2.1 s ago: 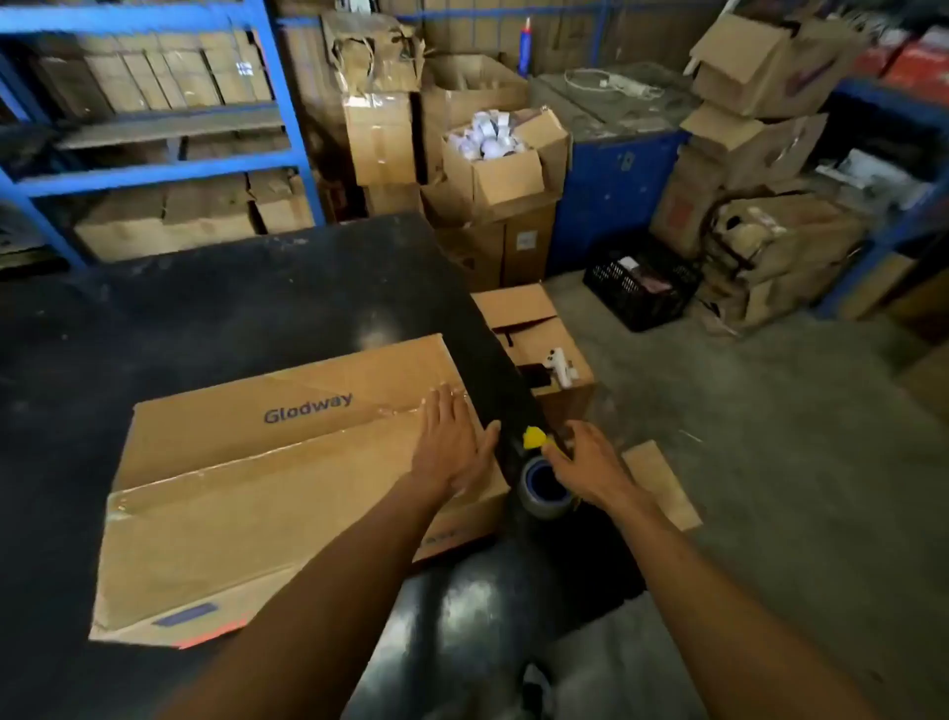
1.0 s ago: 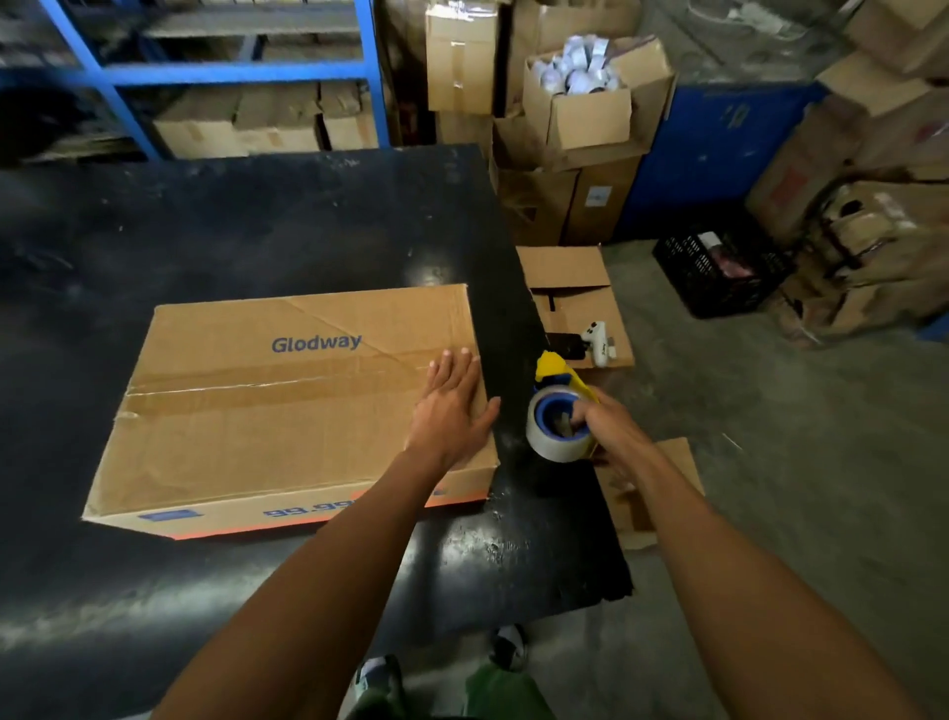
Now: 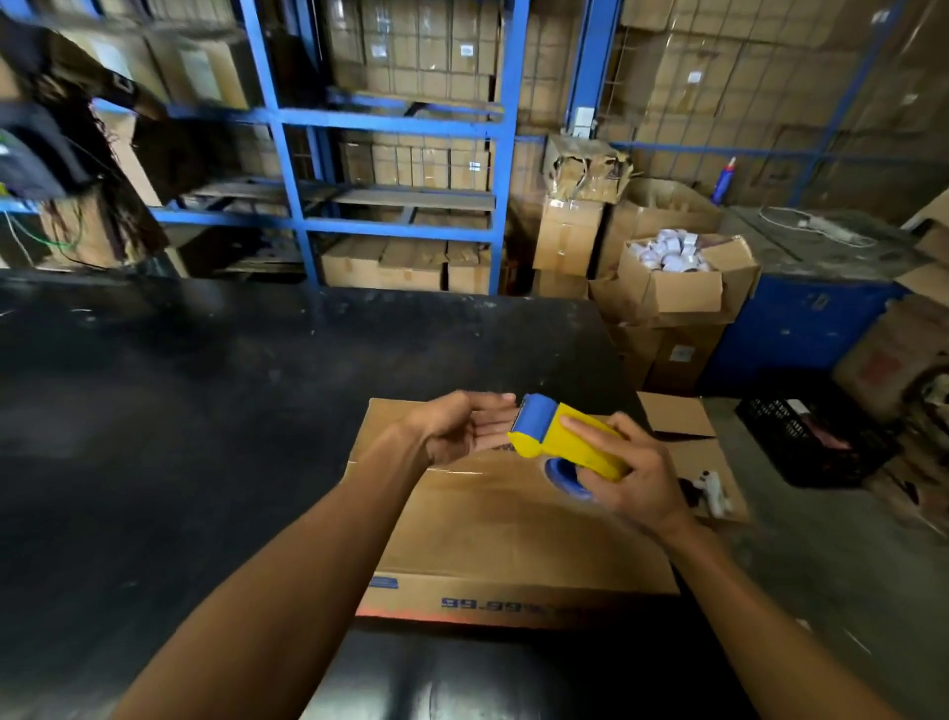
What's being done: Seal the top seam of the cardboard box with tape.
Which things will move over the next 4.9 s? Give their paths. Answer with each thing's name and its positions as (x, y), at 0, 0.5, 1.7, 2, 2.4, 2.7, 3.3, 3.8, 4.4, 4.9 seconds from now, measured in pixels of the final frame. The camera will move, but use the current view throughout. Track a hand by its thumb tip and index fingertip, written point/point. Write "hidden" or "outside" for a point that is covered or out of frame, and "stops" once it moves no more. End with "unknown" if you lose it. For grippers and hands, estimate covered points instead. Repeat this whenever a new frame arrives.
yellow and blue tape dispenser: (565, 442) (490, 423) (467, 453) (468, 454) (469, 453) (468, 452) (482, 451) (520, 466) (522, 465) (594, 473)
left hand: (510, 406)/(520, 411) (429, 422)/(436, 393) (343, 463)/(332, 442) (350, 461)/(320, 450) (375, 474)/(356, 447) (373, 473)/(347, 454) (399, 486)/(378, 448) (449, 492)/(434, 455) (498, 516)/(481, 467) (497, 519)/(482, 468)
right hand: (582, 464)/(570, 415) (505, 432)/(484, 393) (473, 471)/(453, 436) (472, 469)/(453, 433) (472, 467)/(453, 434) (473, 467)/(453, 436) (486, 461)/(468, 441) (525, 479)/(515, 460) (524, 476)/(503, 455) (602, 490)/(577, 461)

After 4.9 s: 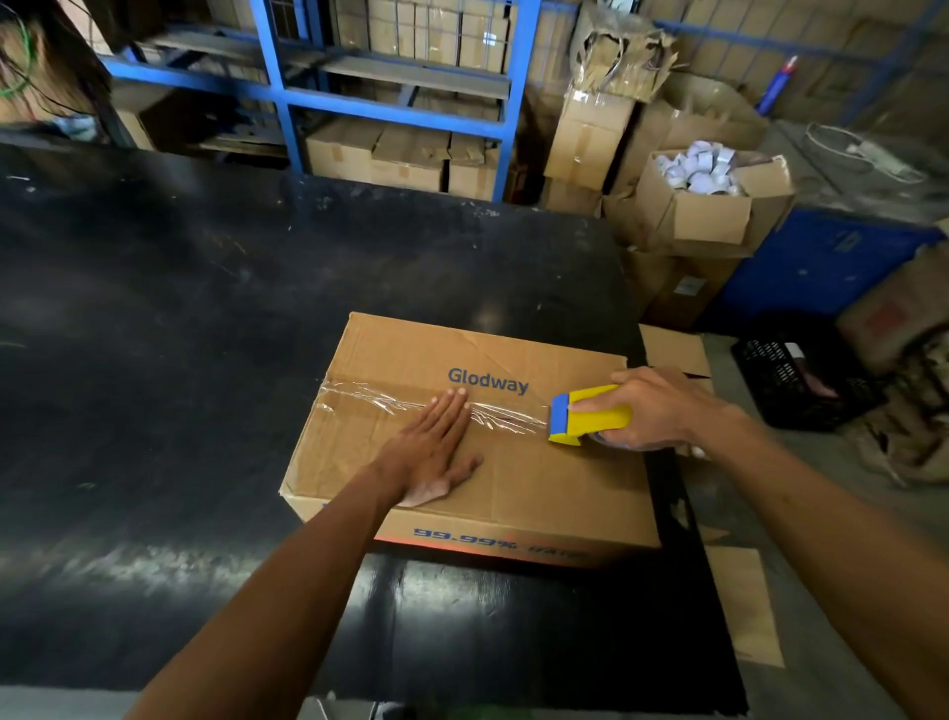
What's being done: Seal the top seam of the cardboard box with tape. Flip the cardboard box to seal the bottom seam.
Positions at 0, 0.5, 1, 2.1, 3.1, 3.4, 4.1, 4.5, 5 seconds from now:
Glodway cardboard box: (474, 434) (474, 434) (474, 434) (474, 434) (474, 434) (474, 434) (504, 428) (527, 428) (526, 425)
yellow and blue tape dispenser: (589, 416) (598, 413) (605, 417) (699, 425) (688, 438) (712, 410) (649, 442) (640, 475) (653, 500)
left hand: (477, 453)/(466, 397) (579, 459)/(534, 399) (587, 468)/(537, 403) (665, 484)/(606, 405) (656, 423)/(587, 383) (644, 439)/(585, 389) (587, 538)/(563, 477) (555, 563)/(579, 495) (519, 426)/(546, 466)
right hand: (594, 434)/(570, 400) (602, 420)/(575, 396) (607, 420)/(580, 395) (712, 441)/(682, 413) (689, 458)/(667, 421) (716, 421)/(712, 394) (649, 451)/(650, 400) (639, 477)/(639, 427) (656, 514)/(661, 452)

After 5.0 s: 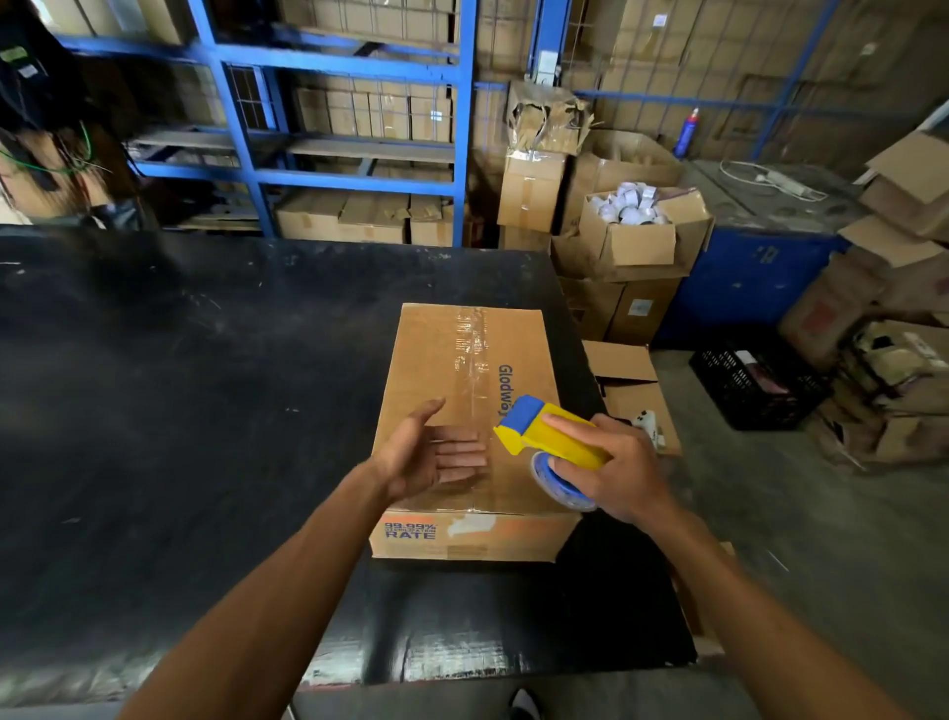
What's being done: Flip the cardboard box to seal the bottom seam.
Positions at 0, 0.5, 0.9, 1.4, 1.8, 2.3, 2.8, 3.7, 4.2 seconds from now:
yellow and blue tape dispenser: (552, 444) (498, 462) (491, 456) (541, 483) (524, 508) (513, 511) (506, 509) (504, 507) (515, 516)
left hand: (451, 408)/(480, 443) (448, 428)/(469, 444) (442, 447)/(456, 447) (378, 469)/(386, 465) (369, 493)/(370, 482) (367, 503)/(355, 473) (362, 501)/(364, 500) (420, 517)/(432, 466) (420, 518)/(426, 467)
right hand: (556, 455)/(553, 405) (509, 493)/(491, 436) (501, 485)/(485, 429) (548, 510)/(526, 446) (532, 538)/(508, 477) (526, 546)/(500, 495) (517, 542)/(493, 495) (510, 535)/(486, 490) (530, 555)/(501, 505)

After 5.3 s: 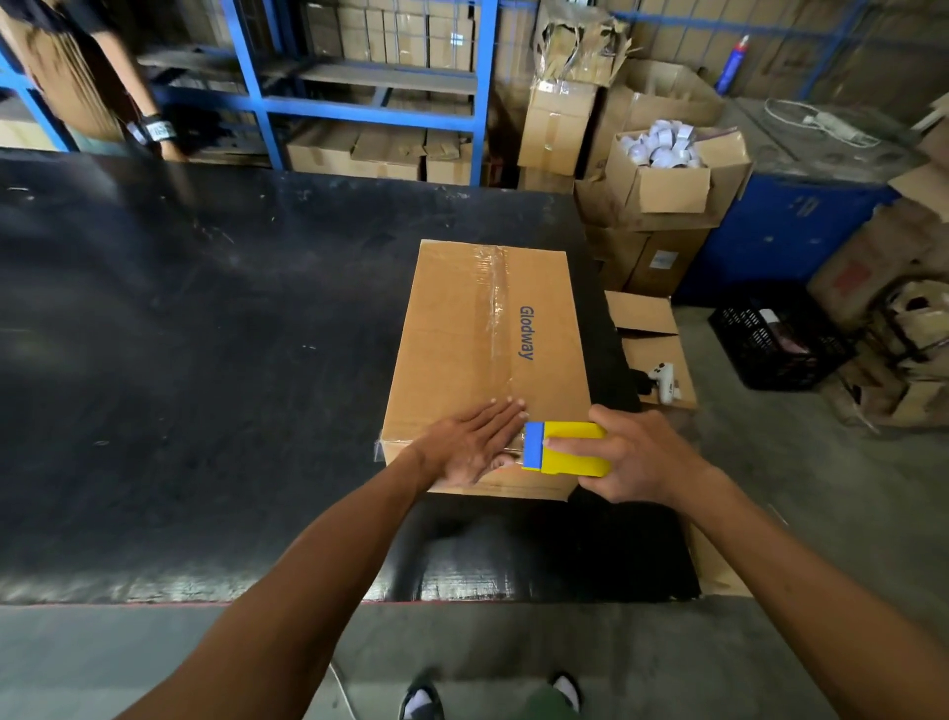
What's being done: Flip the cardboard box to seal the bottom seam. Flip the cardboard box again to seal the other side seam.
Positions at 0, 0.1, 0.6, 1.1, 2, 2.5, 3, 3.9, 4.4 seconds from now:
Glodway cardboard box: (488, 361) (488, 361) (488, 361) (488, 361) (488, 361) (488, 361) (508, 372) (477, 382) (461, 376)
yellow and blue tape dispenser: (566, 448) (567, 449) (640, 453) (647, 450) (632, 469) (672, 437) (664, 391) (642, 376) (661, 373)
left hand: (509, 457)/(516, 414) (510, 455)/(515, 413) (511, 454)/(520, 409) (578, 459)/(584, 409) (594, 459)/(588, 407) (617, 429)/(561, 373) (563, 454)/(535, 407) (579, 440)/(534, 365) (502, 453)/(509, 389)
right hand: (581, 487)/(554, 444) (583, 489)/(554, 445) (661, 491)/(628, 437) (665, 479)/(632, 434) (651, 518)/(631, 473) (675, 472)/(660, 430) (657, 413)/(661, 372) (639, 377)/(651, 356) (657, 365)/(672, 336)

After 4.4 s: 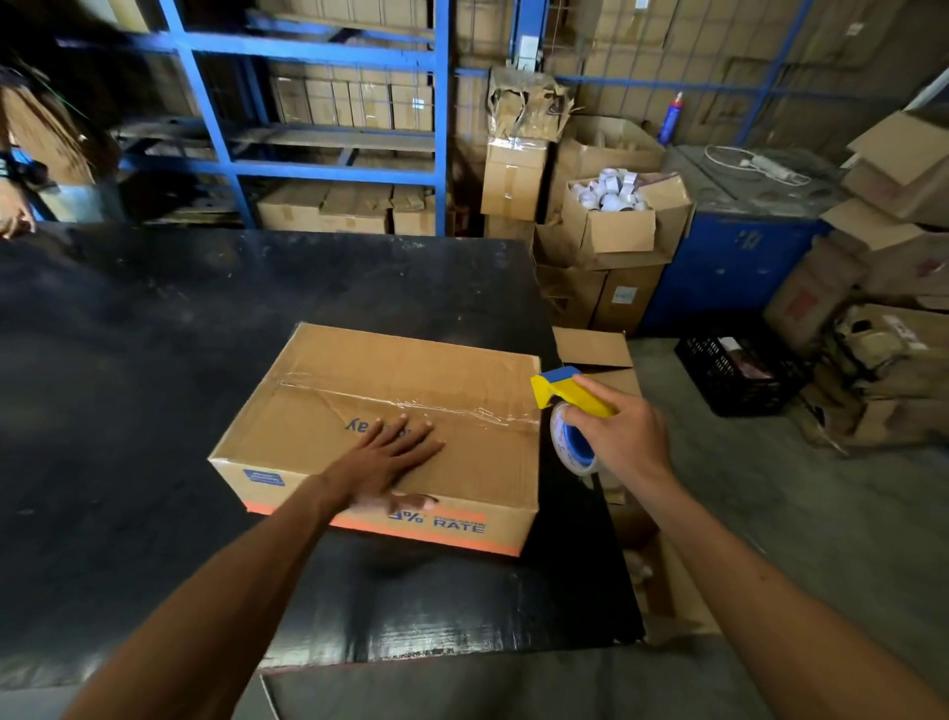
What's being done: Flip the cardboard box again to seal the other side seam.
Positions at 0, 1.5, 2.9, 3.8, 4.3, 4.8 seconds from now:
Glodway cardboard box: (393, 423) (456, 400) stops
yellow and blue tape dispenser: (572, 411) (552, 423) (471, 500) (478, 481) (468, 486) (464, 485)
left hand: (430, 499)/(438, 434) (467, 503)/(484, 444) (433, 433)/(449, 477) (365, 454)/(373, 454) (356, 461)/(347, 434) (355, 470)/(357, 476)
right hand: (565, 404)/(582, 375) (546, 416)/(555, 387) (483, 532)/(463, 472) (481, 513)/(461, 454) (481, 521)/(457, 477) (477, 520)/(453, 475)

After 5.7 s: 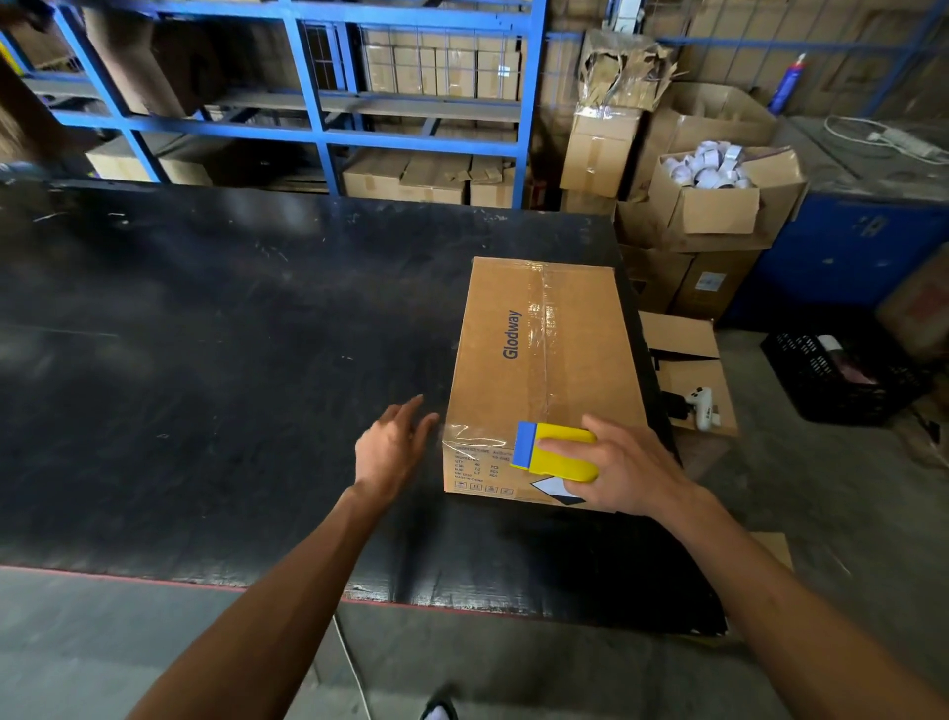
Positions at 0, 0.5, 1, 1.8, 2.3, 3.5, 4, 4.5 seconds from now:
yellow and blue tape dispenser: (556, 451) (551, 451) (572, 455) (607, 447) (607, 444) (670, 450) (709, 454) (726, 456)
left hand: (429, 412)/(415, 392) (474, 455)/(488, 416) (472, 453)/(484, 416) (544, 451)/(560, 407) (546, 454)/(548, 407) (594, 458)/(602, 414) (611, 463)/(614, 408) (640, 460)/(643, 412)
right hand: (566, 488)/(543, 446) (563, 484)/(539, 442) (587, 489)/(561, 444) (624, 491)/(594, 446) (623, 484)/(593, 446) (684, 481)/(650, 439) (725, 495)/(694, 443) (749, 488)/(712, 443)

